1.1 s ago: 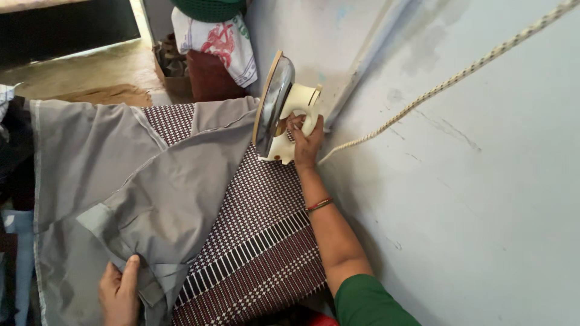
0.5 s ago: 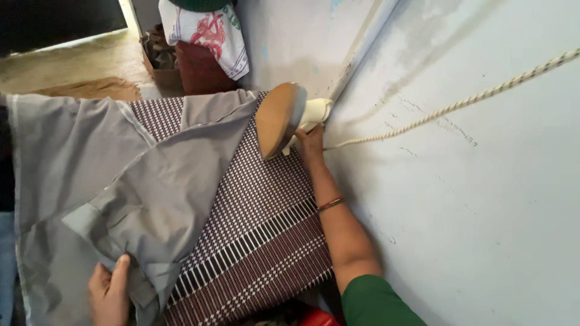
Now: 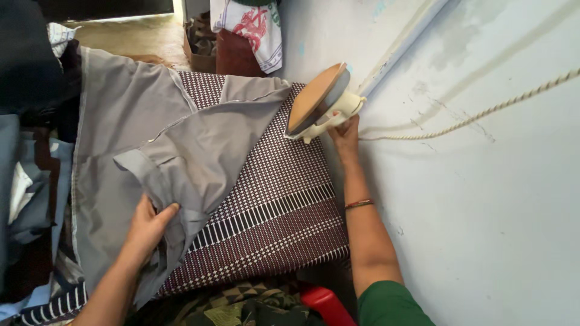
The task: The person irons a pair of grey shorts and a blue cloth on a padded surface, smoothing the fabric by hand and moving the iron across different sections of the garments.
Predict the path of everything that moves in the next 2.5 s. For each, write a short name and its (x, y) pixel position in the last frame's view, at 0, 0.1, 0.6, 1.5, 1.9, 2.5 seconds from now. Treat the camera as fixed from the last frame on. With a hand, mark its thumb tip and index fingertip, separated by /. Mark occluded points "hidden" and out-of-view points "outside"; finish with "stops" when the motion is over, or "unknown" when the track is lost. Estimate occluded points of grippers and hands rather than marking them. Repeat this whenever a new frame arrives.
grey shorts: (159, 158) (156, 164) (198, 179) (207, 180) (199, 227) (202, 231)
left hand: (179, 201)/(169, 183) (185, 209)/(176, 183) (182, 234)/(176, 207) (131, 185)/(132, 159) (75, 238)/(78, 197) (104, 310)/(93, 275)
right hand: (330, 127)/(346, 110) (331, 134)/(350, 111) (321, 174)/(318, 166) (297, 183)/(289, 147) (332, 244)/(322, 188) (333, 258)/(329, 238)

